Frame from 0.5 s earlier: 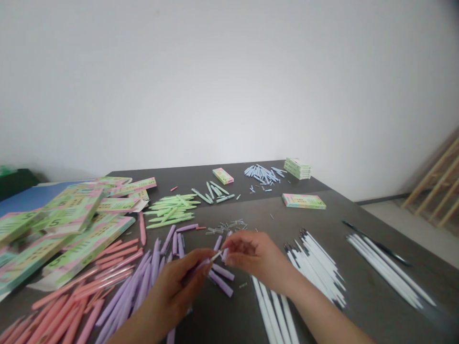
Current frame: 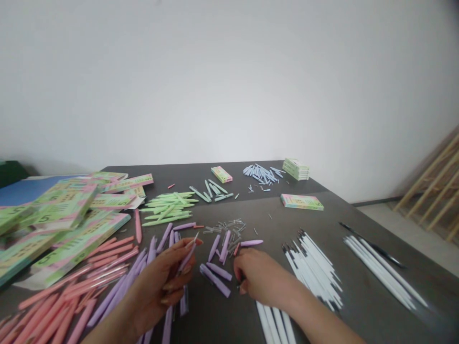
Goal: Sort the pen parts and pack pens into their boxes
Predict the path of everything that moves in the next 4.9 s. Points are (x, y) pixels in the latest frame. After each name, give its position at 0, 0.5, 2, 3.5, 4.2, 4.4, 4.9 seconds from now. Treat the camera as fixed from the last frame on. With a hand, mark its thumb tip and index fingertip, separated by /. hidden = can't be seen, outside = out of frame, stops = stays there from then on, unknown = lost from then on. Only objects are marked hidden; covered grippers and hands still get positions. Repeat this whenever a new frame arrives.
purple pen front barrel: (187, 258) (180, 269) hidden (109, 234) (81, 239) (80, 240) (84, 238)
purple pen cap: (219, 271) (219, 271) (219, 271) (219, 271) (219, 271) (219, 271) (209, 270)
right hand: (244, 292)/(239, 284) (242, 258)/(233, 257) (235, 268)/(229, 270) (286, 212)/(282, 212) (248, 234)/(245, 238) (219, 275)/(215, 269) (218, 287)/(209, 284)

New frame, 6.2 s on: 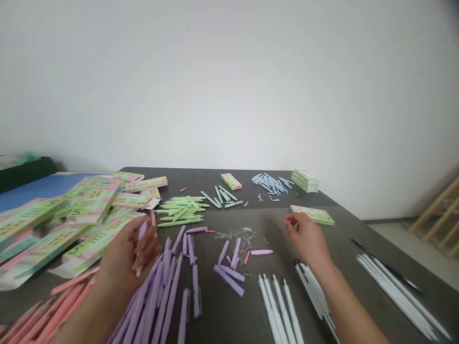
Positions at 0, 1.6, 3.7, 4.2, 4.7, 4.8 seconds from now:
purple pen front barrel: hidden (195, 256) hidden hidden (238, 246) (247, 238)
right hand: (288, 221)/(284, 221) (243, 264)/(234, 259) unknown

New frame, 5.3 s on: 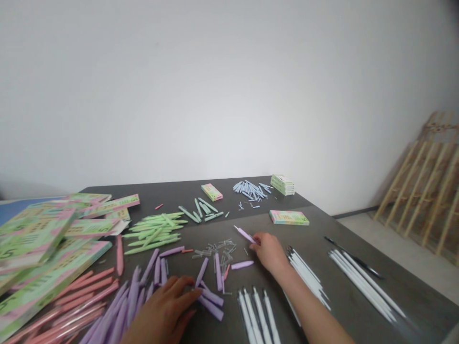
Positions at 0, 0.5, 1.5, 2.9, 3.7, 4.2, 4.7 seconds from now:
purple pen rear barrel: (242, 265) (242, 265) (240, 265) (260, 243) stops
purple pen cap with clip: (210, 307) (205, 318) (190, 308) stops
left hand: (194, 307)/(207, 296) (185, 315)/(206, 303) (166, 277)/(172, 267) (172, 310)/(201, 296) (173, 309)/(199, 297) (171, 309)/(197, 297) (172, 303)/(195, 294)
right hand: (254, 246)/(252, 244) (253, 251)/(254, 247) (245, 263)/(245, 263) (234, 264)/(229, 263) (262, 250)/(262, 252) (266, 259)/(263, 256) (269, 239)/(266, 239)

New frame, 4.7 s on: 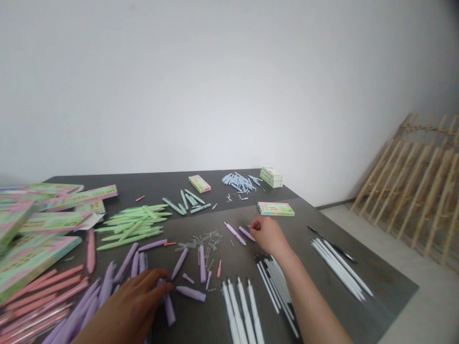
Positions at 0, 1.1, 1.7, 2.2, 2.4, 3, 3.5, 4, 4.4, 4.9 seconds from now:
purple pen front barrel: (235, 233) (230, 234) (228, 238) (188, 285) (183, 291) (167, 312) (175, 292) (176, 292) (177, 290) (181, 289)
left hand: (148, 300)/(176, 290) (136, 278)/(151, 266) (126, 271)/(137, 264) (158, 315)/(187, 274) (173, 321)/(191, 284) (171, 322)/(187, 312) (181, 299)/(184, 309) (185, 299)/(186, 310) stops
right hand: (255, 231)/(252, 231) (242, 243)/(241, 241) (244, 242)/(242, 244) (208, 279)/(207, 287) (196, 303)/(191, 315) (184, 296)/(186, 294) (199, 264)/(196, 260) (199, 265)/(198, 265) (196, 269)/(196, 268) (197, 271)/(196, 271)

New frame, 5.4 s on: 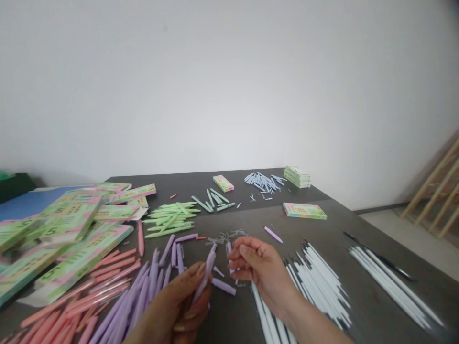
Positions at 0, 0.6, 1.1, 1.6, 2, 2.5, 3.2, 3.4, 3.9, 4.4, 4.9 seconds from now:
purple pen front barrel: (207, 269) (191, 269) (178, 256) (174, 257) (187, 262) (205, 279) (195, 273) (182, 269) (181, 265) (189, 268) (180, 262)
white ink refill: hidden (200, 294) (198, 280) (197, 337) outside outside outside outside (207, 295) (205, 284) (208, 291)
left hand: (207, 266)/(207, 292) (195, 266)/(193, 267) (185, 254)/(172, 239) (175, 252)/(172, 245) (189, 258)/(186, 254) (207, 271)/(205, 267) (197, 265)/(198, 262) (188, 260)/(188, 256) (185, 259)/(185, 254) (189, 261)/(190, 253) (182, 260)/(182, 252)
right hand: (239, 247)/(234, 249) (192, 304)/(201, 328) (203, 291)/(211, 330) (226, 342)/outside (234, 292)/(218, 282) (217, 295)/(215, 295) (219, 302)/(217, 301) outside/(207, 330) (229, 299)/(224, 305) (223, 295)/(220, 305) (226, 312)/(218, 316)

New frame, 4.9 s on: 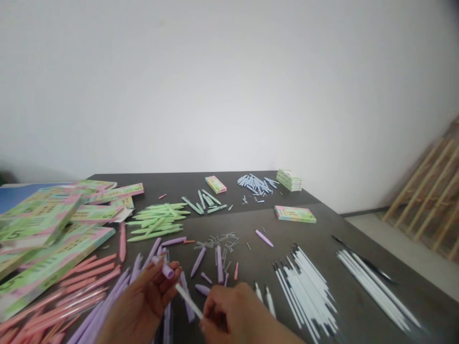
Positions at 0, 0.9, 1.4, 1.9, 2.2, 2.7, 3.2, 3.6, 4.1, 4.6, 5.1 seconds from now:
purple pen front barrel: (165, 269) (159, 260) (153, 253) (167, 267) (186, 287) (167, 272) (176, 279) (188, 293) (190, 294) (191, 296) (184, 291)
white ink refill: (192, 304) (189, 340) outside stops
left hand: (167, 267)/(168, 258) (155, 260)/(160, 250) (151, 258)/(152, 250) (171, 263)/(167, 259) (188, 277)/(183, 264) (169, 265)/(169, 262) (181, 271)/(181, 265) (192, 282)/(192, 276) (195, 286)/(196, 287) (197, 287)/(198, 293) (191, 282)/(195, 281)
right hand: (212, 324)/(203, 329) (214, 332)/(214, 339) (246, 259)/(244, 266) (232, 266)/(227, 265) (196, 323)/(196, 294) unknown

